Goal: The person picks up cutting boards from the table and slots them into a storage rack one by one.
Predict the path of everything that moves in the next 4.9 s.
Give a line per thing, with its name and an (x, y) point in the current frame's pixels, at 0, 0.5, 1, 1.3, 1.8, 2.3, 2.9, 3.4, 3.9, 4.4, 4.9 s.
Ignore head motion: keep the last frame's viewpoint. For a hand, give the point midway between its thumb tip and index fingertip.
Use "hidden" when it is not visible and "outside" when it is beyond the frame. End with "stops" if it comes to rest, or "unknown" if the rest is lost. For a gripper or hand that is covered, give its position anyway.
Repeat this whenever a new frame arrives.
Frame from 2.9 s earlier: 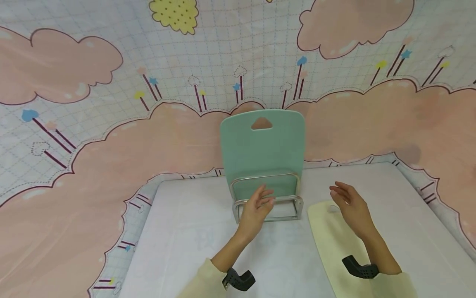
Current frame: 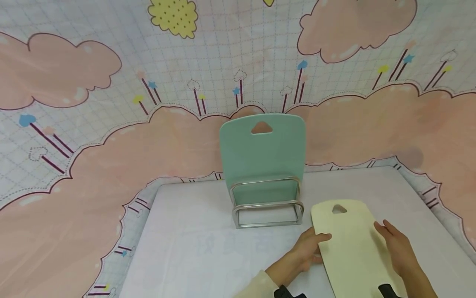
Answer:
cream cutting board: (356, 252) (359, 247) (358, 241) (358, 234) (357, 224) (355, 216) (361, 204) (354, 192) (341, 190) (328, 187) (315, 186)
left hand: (324, 231) (326, 223) (320, 216) (318, 210) (319, 204) (318, 200) (320, 192) (312, 184) (299, 184) (287, 184) (277, 183)

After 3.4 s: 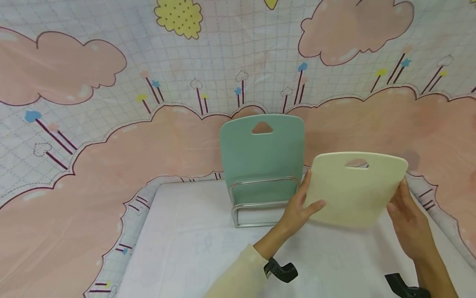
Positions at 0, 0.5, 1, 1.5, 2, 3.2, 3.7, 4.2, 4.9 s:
cream cutting board: (352, 191) (339, 189) (327, 186) (314, 184) (304, 183) (274, 185) (270, 190) (268, 191) (264, 192)
left hand: (311, 183) (298, 183) (287, 183) (277, 183) (266, 181) (239, 183) (233, 187) (233, 190) (230, 191)
right hand: (389, 190) (373, 189) (360, 187) (347, 186) (336, 185) (304, 185) (298, 189) (296, 189) (290, 188)

